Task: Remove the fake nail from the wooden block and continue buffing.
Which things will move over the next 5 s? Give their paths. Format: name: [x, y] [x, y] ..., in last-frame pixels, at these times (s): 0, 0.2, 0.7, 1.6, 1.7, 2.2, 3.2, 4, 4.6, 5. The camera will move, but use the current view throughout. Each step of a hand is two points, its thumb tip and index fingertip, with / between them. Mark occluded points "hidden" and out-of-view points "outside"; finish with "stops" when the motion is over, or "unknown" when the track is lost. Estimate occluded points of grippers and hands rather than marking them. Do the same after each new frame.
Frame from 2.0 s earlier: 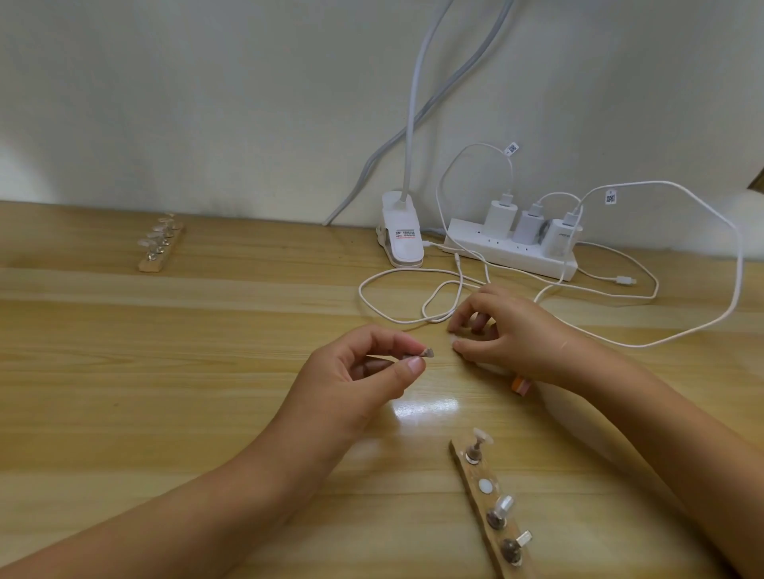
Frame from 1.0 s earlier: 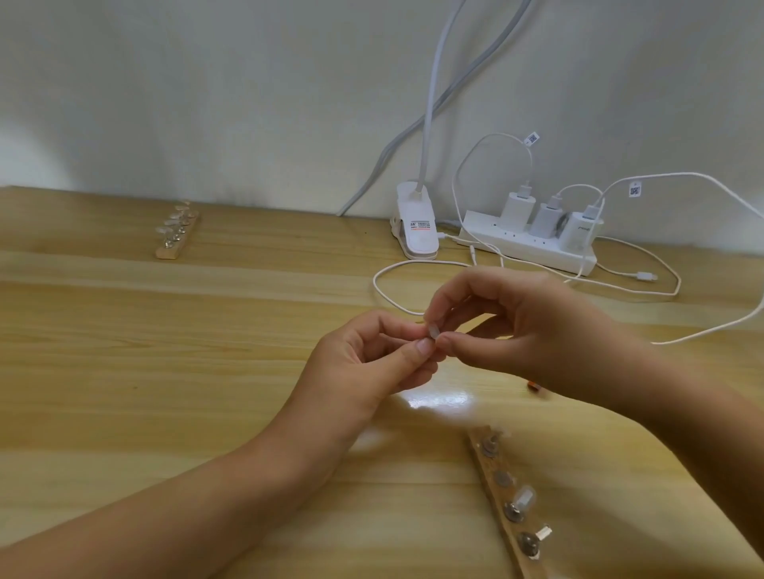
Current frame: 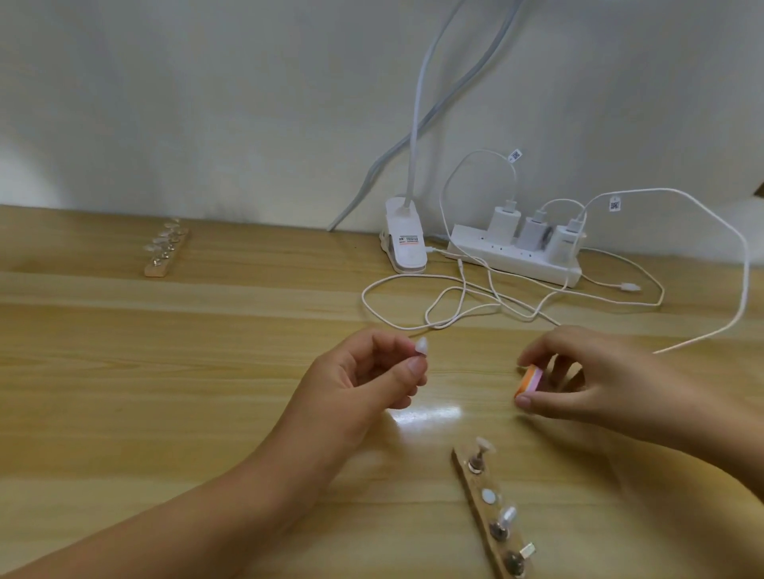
orange and pink nail buffer: [529, 382] [494, 355] [460, 391] [470, 379] [478, 379] [468, 384] [467, 392] [465, 379] [464, 385] [484, 359]
fake nail on metal stand: [420, 347] [437, 370] [440, 402] [457, 406] [455, 405] [448, 398] [447, 404] [445, 391] [447, 397] [454, 395]
left hand: [423, 368]/[430, 356] [451, 388]/[443, 379] [452, 407]/[450, 403] [457, 414]/[454, 410] [454, 411]/[456, 406] [455, 404]/[454, 397] [453, 408]/[453, 400] [453, 404]/[452, 402] [451, 402]/[454, 394] [456, 407]/[456, 403]
right hand: [514, 409]/[518, 373] [494, 379]/[480, 338] [461, 418]/[464, 365] [475, 406]/[468, 371] [484, 398]/[475, 358] [468, 414]/[454, 351] [464, 409]/[456, 373] [463, 401]/[457, 357] [465, 398]/[467, 361] [479, 381]/[479, 346]

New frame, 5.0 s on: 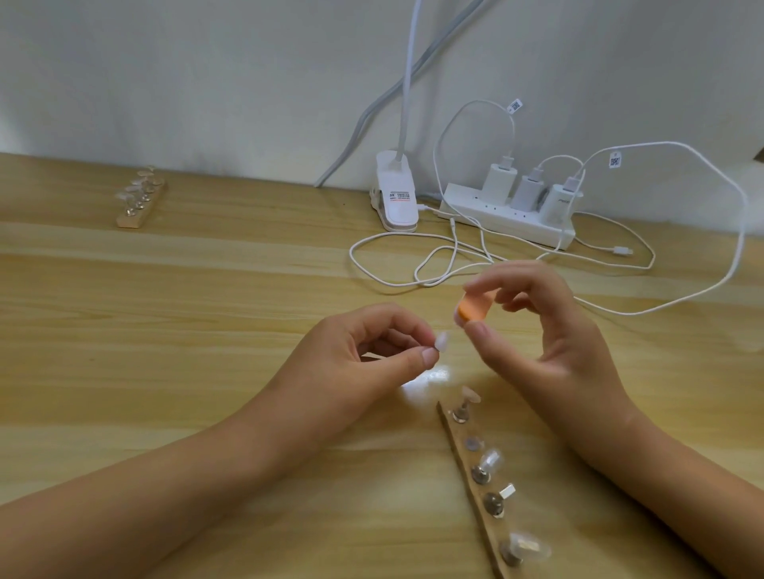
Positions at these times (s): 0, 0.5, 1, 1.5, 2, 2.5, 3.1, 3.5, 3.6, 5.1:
orange and pink nail buffer: [473, 308] [473, 318] [469, 313] [477, 296] [480, 298] [490, 293] [498, 289] [488, 294] [492, 292] [450, 355]
fake nail on metal stand: [441, 343] [442, 353] [442, 354] [432, 339] [432, 337] [482, 437] [486, 431] stops
left hand: [442, 357]/[442, 353] [444, 361]/[443, 358] [436, 363]/[441, 358] [435, 358]/[434, 352] [442, 359]/[438, 354] [489, 447]/[484, 440] [476, 484]/[497, 477] [511, 485]/[492, 472] [512, 471]/[496, 459] [447, 364]/[461, 368]
right hand: [467, 330]/[468, 296] [462, 337]/[458, 307] [456, 330]/[454, 303] [459, 319]/[462, 275] [472, 320]/[471, 282] [479, 309]/[486, 284] [493, 298]/[496, 262] [485, 305]/[485, 269] [487, 300]/[488, 264] [456, 368]/[446, 313]

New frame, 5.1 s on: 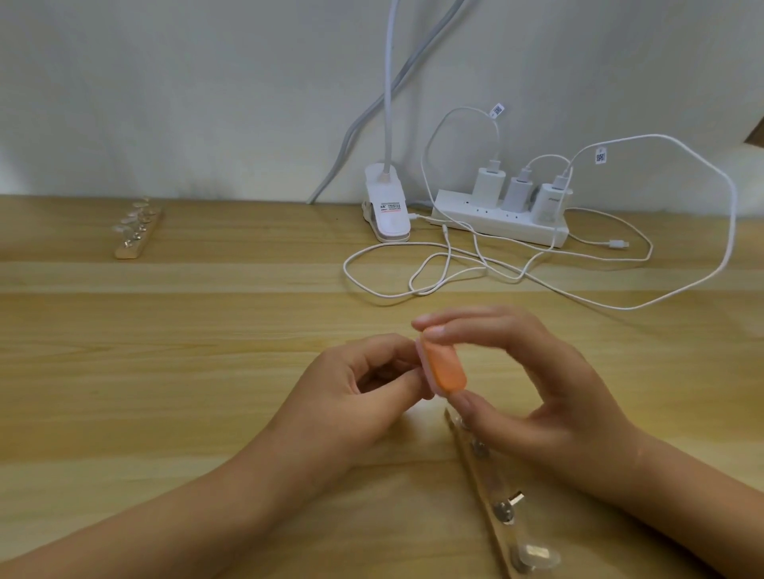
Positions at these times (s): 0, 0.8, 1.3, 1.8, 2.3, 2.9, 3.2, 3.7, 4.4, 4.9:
orange and pink nail buffer: [442, 365] [453, 343] [449, 373] [453, 347] [453, 346] [450, 353] [456, 344] [464, 351] [466, 326] [455, 350]
left hand: [440, 374]/[454, 377] [429, 365]/[450, 380] [438, 364]/[447, 393] [431, 365]/[448, 387] [436, 371]/[457, 372] [435, 369]/[457, 372] [432, 364]/[453, 369] [440, 359]/[455, 377] [429, 361]/[444, 377] [438, 362]/[450, 380]
right hand: [448, 377]/[435, 324] [457, 371]/[445, 327] [454, 384]/[444, 343] [456, 372]/[449, 333] [456, 359]/[447, 328] [453, 363]/[444, 331] [463, 361]/[450, 327] [456, 365]/[450, 331] [462, 350]/[465, 316] [456, 365]/[450, 324]

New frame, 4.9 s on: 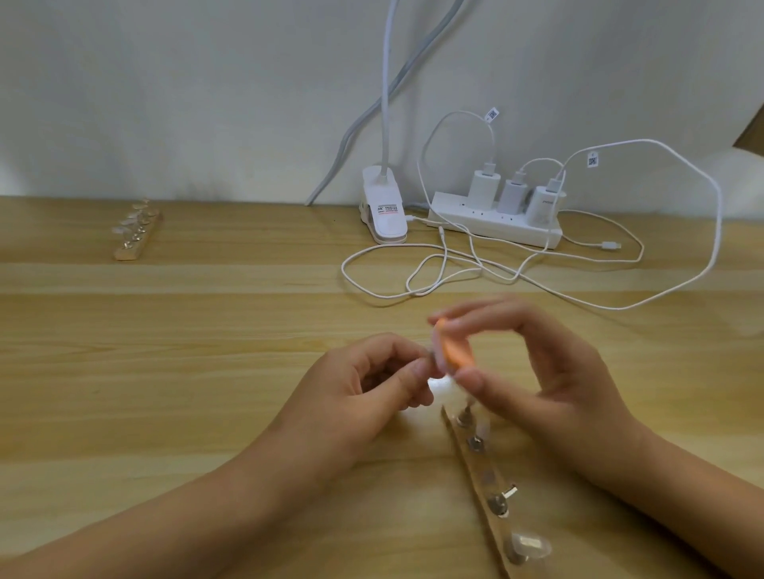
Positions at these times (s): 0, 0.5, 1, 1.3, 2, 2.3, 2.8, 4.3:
orange and pink nail buffer: [451, 349] [444, 354] [464, 343] [452, 372] [454, 344] [452, 341] [456, 336] [441, 355]
fake nail on metal stand: [432, 357] [440, 363] [447, 369] [446, 367] [443, 363] [441, 358] [437, 349] [418, 357]
left hand: [435, 361]/[447, 378] [440, 361]/[447, 378] [452, 379]/[447, 377] [449, 382]/[451, 387] [437, 366]/[449, 373] [435, 363]/[449, 366] [428, 354]/[448, 360] [426, 357]/[413, 382]
right hand: [453, 364]/[447, 324] [447, 357]/[442, 329] [475, 353]/[460, 326] [457, 375]/[444, 347] [466, 355]/[453, 324] [464, 352]/[448, 322] [462, 349]/[449, 322] [437, 387]/[440, 350]

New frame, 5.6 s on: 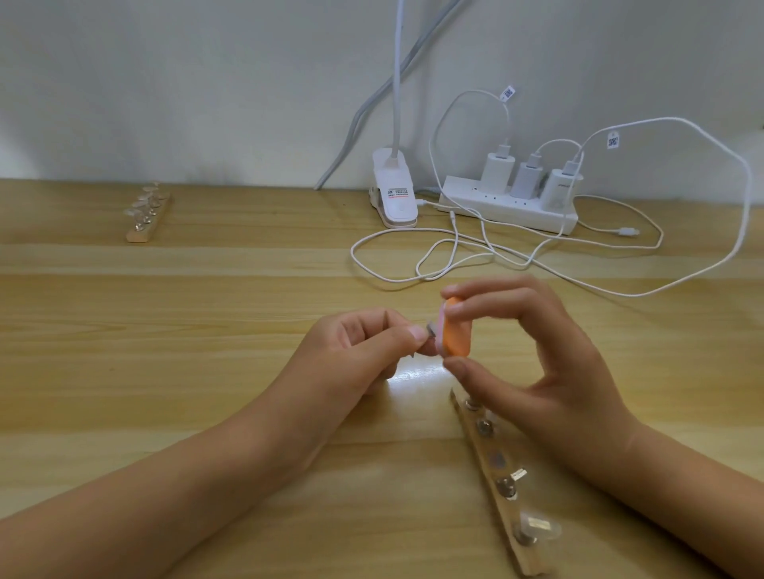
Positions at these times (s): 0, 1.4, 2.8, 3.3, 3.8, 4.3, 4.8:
orange and pink nail buffer: [454, 330] [456, 326] [471, 309] [467, 339] [472, 347] [467, 339] [460, 334]
fake nail on metal stand: [430, 331] [442, 337] [453, 338] [458, 348] [462, 359] [467, 370] [470, 379]
left hand: [426, 334]/[426, 359] [438, 341]/[452, 355] [461, 354]/[451, 358] [449, 358]/[460, 359] [444, 357]/[460, 362] [457, 370]/[473, 382] [459, 378]/[476, 389]
right hand: [450, 354]/[454, 310] [466, 338]/[451, 302] [481, 323]/[460, 292] [481, 344]/[445, 304] [483, 359]/[451, 303] [478, 352]/[449, 299] [471, 352]/[447, 291]

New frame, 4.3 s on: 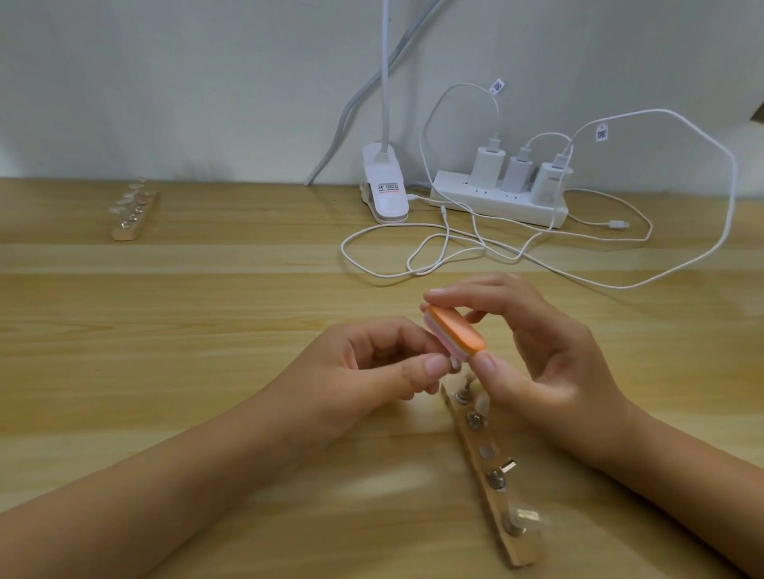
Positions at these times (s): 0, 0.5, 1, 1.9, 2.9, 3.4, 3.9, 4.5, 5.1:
orange and pink nail buffer: [455, 332] [448, 327] [452, 327] [453, 341] [452, 306] [453, 322] [455, 328] [497, 260] [483, 269]
fake nail on metal stand: [455, 363] [458, 372] [451, 360] hidden [428, 320] [432, 327] [428, 319] [482, 420] [492, 446]
left hand: [445, 363]/[460, 375] [448, 371]/[464, 381] [441, 361]/[455, 368] [425, 336]/[446, 356] [424, 330]/[443, 343] [430, 335]/[453, 343] [425, 327]/[443, 340] [483, 439]/[479, 432] [477, 453]/[502, 446]
right hand: [466, 345]/[437, 292] [460, 345]/[435, 284] [463, 343]/[437, 282] [459, 357]/[441, 292] [445, 337]/[450, 284] [445, 336]/[441, 294] [451, 355]/[449, 299] [500, 271]/[486, 252] [490, 279]/[472, 259]

